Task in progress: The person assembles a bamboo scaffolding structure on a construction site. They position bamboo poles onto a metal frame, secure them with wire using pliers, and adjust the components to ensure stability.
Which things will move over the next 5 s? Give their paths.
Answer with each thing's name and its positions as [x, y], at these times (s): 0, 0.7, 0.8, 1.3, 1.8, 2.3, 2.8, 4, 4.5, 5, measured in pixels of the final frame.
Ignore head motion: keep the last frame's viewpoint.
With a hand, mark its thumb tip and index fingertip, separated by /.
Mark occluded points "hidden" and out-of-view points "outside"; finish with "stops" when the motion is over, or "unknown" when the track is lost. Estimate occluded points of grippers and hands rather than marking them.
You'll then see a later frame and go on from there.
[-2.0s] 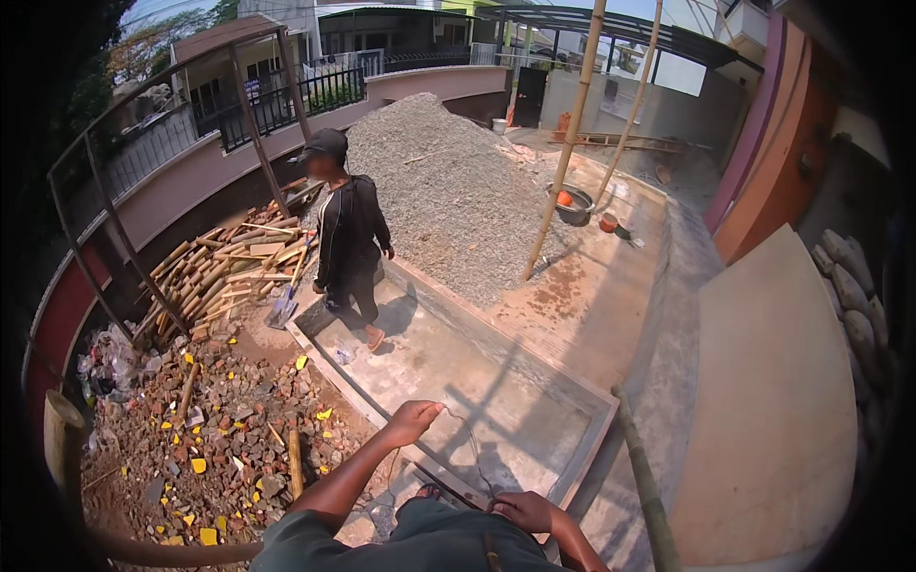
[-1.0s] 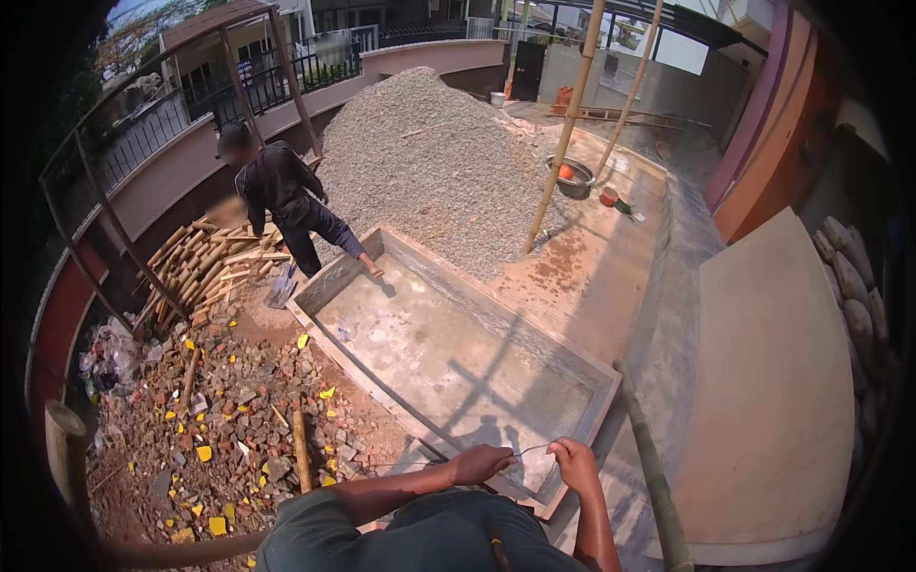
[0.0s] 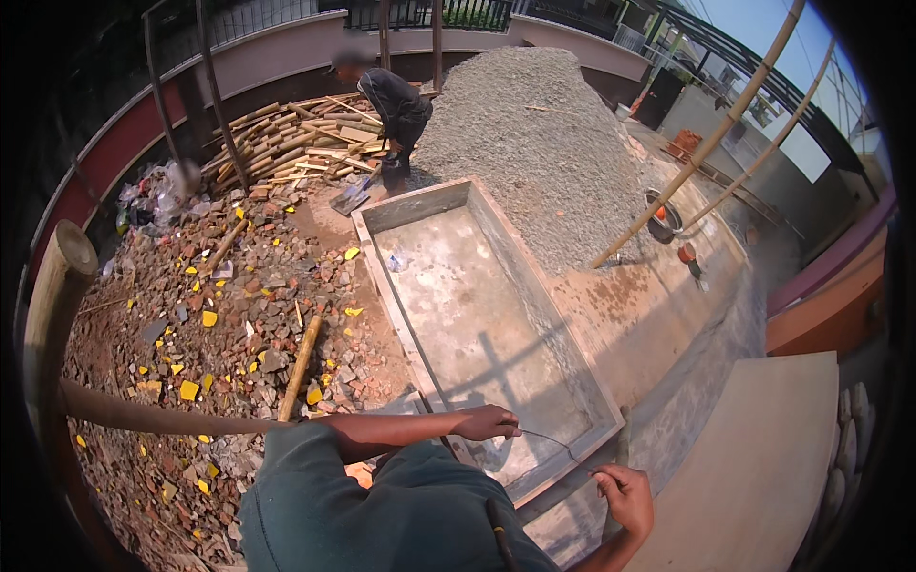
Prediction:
thin metal tie wire: [555, 443] [572, 397] [575, 414] [592, 459] [577, 456] [551, 474] [512, 531] [374, 565] [414, 512] [374, 554]
left hand: [522, 432]/[509, 432] [536, 359]/[527, 380] [541, 373]/[532, 396] [537, 486]/[505, 491] [515, 444]/[505, 434] [529, 432]/[520, 425] [513, 495]/[509, 480] [474, 543]/[479, 539] [420, 508]/[429, 509] [400, 562]/[405, 558]
right hand: [598, 477]/[594, 476] [615, 444]/[617, 438] [615, 448]/[617, 442] [649, 441]/[649, 438] [632, 453]/[620, 462] [566, 519]/[554, 521] outside/[504, 568] [252, 560]/[255, 544] [401, 510]/[400, 503] [352, 552]/[349, 547]

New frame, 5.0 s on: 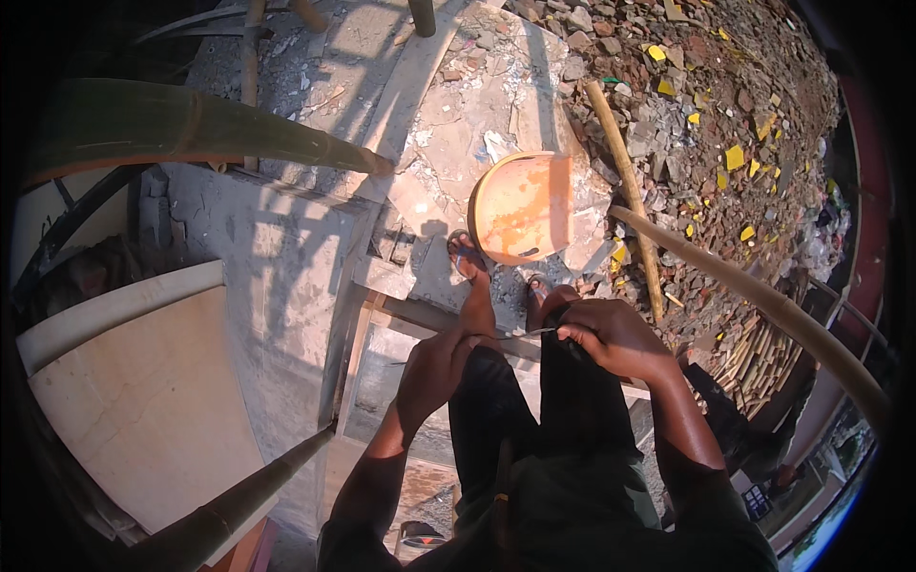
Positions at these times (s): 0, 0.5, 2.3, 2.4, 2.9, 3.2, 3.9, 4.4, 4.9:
thin metal tie wire: [524, 333] [662, 164] outside outside outside outside outside hidden hidden
left hand: [472, 338]/[469, 340] [412, 39]/[420, 37] [422, 52]/[411, 62] [421, 46]/[412, 57] outside unknown
right hand: [566, 331]/[571, 327] [679, 192]/[672, 201] outside outside outside outside unknown

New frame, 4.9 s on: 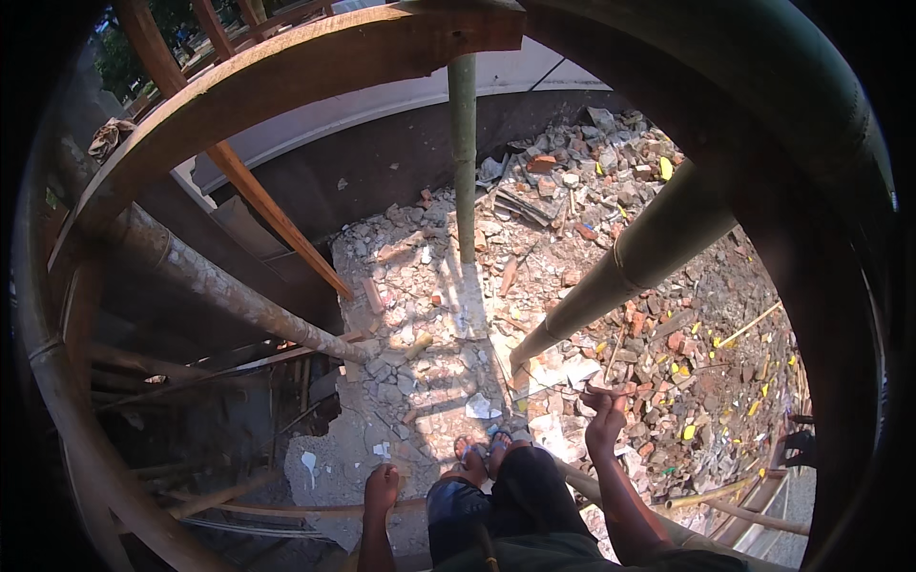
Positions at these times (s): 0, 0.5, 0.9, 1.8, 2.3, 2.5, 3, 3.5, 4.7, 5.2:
thin metal tie wire: [572, 386] [568, 385] [575, 408] hidden hidden hidden [862, 197] hidden [820, 160] hidden
left hand: [393, 472]/[393, 471] [502, 342]/[511, 341] [528, 218]/[537, 223] [659, 61]/[667, 10] [690, 89]/[686, 59] [694, 67]/[689, 55] [690, 120]/[670, 78] [635, 139]/[622, 103] [685, 171]/[599, 257] [662, 214]/[576, 279]
right hand: [607, 395]/[598, 391] [571, 416]/[572, 409] [570, 453]/[568, 452] unknown

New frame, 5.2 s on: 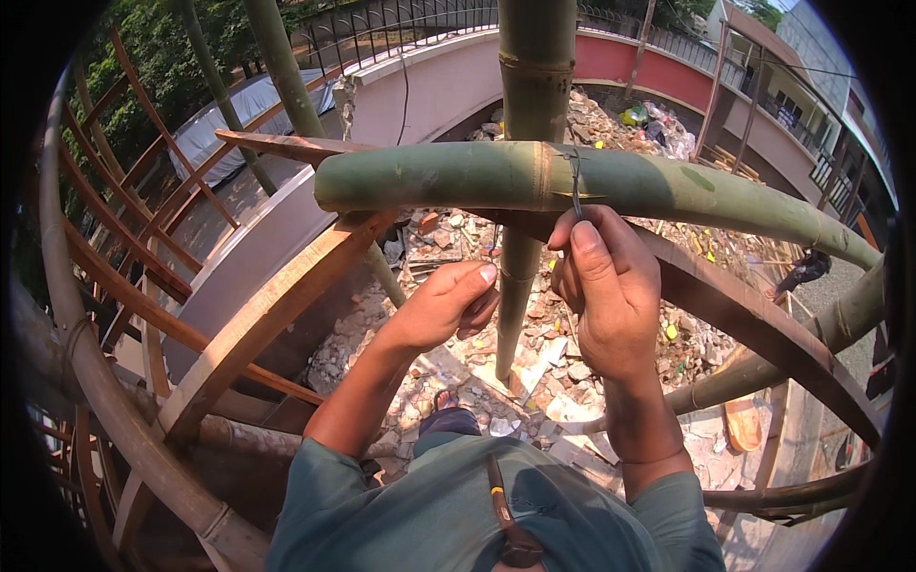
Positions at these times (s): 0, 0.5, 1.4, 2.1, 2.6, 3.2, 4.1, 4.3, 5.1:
thin metal tie wire: [575, 186] [540, 176] [538, 170] [553, 180] [557, 182] [539, 208] [540, 197] [527, 200] [532, 181]
left hand: [490, 265]/[475, 306] [479, 251]/[465, 290] [516, 294]/[503, 292] [501, 223]/[504, 229] [501, 222]/[500, 237] [478, 232]/[468, 271] [550, 260]/[581, 270] [527, 360]/[546, 350] [493, 215]/[514, 223]
right hand: [575, 237]/[553, 251] [498, 251]/[494, 247] [506, 246]/[481, 255] [524, 225]/[531, 262] [537, 223]/[540, 252] [560, 225]/[550, 252] [503, 239]/[484, 276] [492, 246]/[465, 274] [537, 243]/[540, 302]

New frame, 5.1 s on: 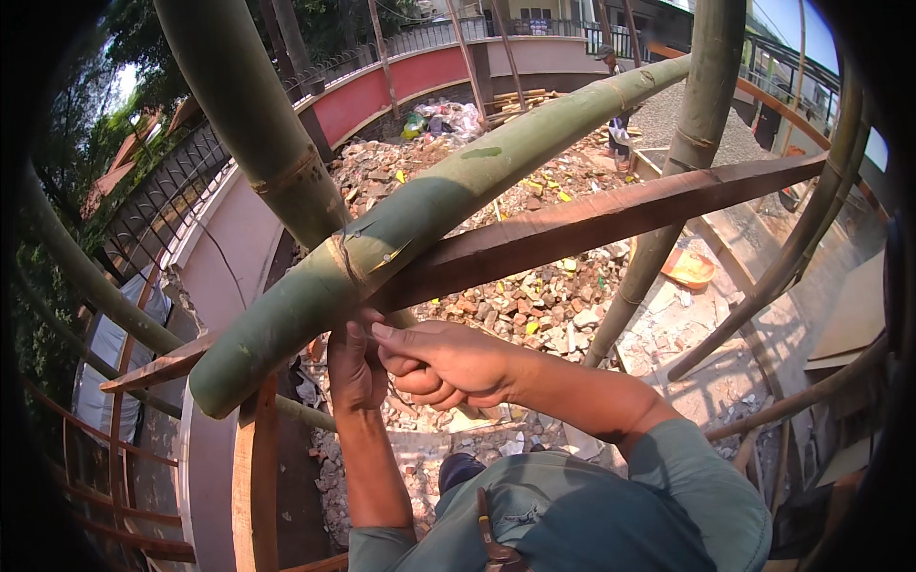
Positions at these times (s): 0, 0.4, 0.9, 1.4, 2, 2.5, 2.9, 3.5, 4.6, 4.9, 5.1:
thin metal tie wire: [351, 272] [352, 271] [342, 268] [339, 271] [318, 281] [330, 280] [364, 270] [327, 280] [363, 265] stops
dark pliers with yellow bands: [490, 538] [490, 538] [556, 534] [737, 424] [574, 409] [543, 421] [547, 428] [551, 382] [447, 344] [446, 347] [444, 354]
left hand: [344, 322]/[367, 313] [378, 310]/[382, 306] [369, 308]/[378, 309] [363, 305]/[377, 306] [342, 320]/[345, 313] [339, 333]/[362, 322] [368, 325]/[384, 323] [365, 341]/[369, 339] [412, 346]/[423, 331] [433, 322]/[440, 332] [440, 330]/[446, 337]
right hand: [390, 323]/[433, 364] [491, 403]/[469, 365] [604, 552]/[557, 565] [800, 378]/[792, 349] [579, 376]/[564, 378] [547, 438]/[522, 426] [544, 431]/[527, 423] [566, 423]/[542, 393] [482, 391]/[458, 347] [475, 393]/[478, 354] [462, 409]/[472, 381]

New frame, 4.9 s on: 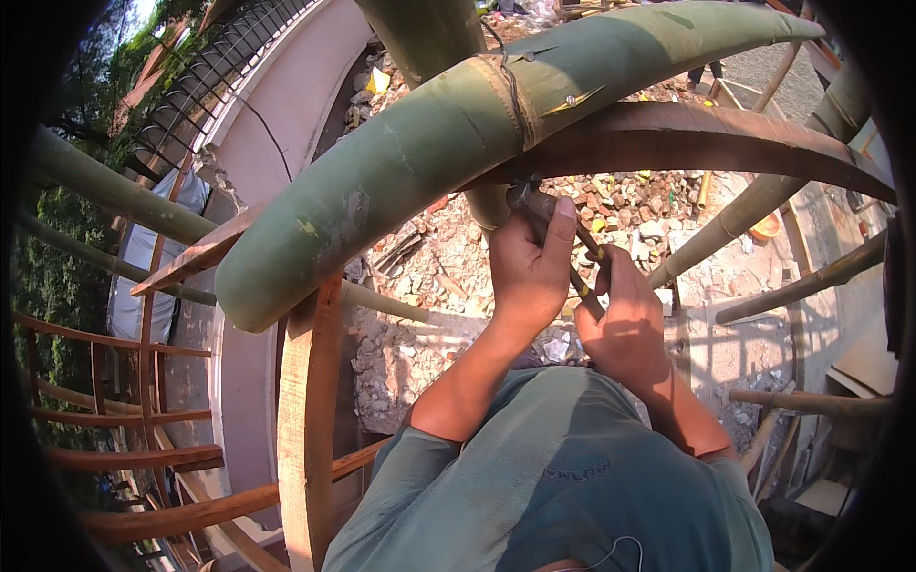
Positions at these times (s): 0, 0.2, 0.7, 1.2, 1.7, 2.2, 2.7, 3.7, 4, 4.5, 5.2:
dark pliers with yellow bands: [555, 236] [549, 242] [526, 251] [546, 264] [561, 263] [569, 239] [547, 260] [551, 242] [550, 234] [545, 242] [536, 277]
left hand: [568, 205]/[567, 218] [572, 215]/[570, 224] [553, 218]/[551, 252] [573, 241]/[563, 268] [582, 205]/[571, 268] [579, 179]/[588, 221] [570, 193]/[560, 235] [571, 192]/[580, 218] [553, 236]/[563, 206] [505, 255]/[569, 227] [544, 208]/[521, 253]
right hand: [586, 298]/[601, 253] [564, 313]/[582, 281] [528, 328]/[547, 299] [551, 348]/[563, 319] [613, 335]/[561, 332] [593, 294]/[613, 260] [609, 298]/[561, 266] [565, 296]/[573, 267] [573, 305]/[588, 251] [543, 291]/[563, 268] [571, 326]/[546, 355]

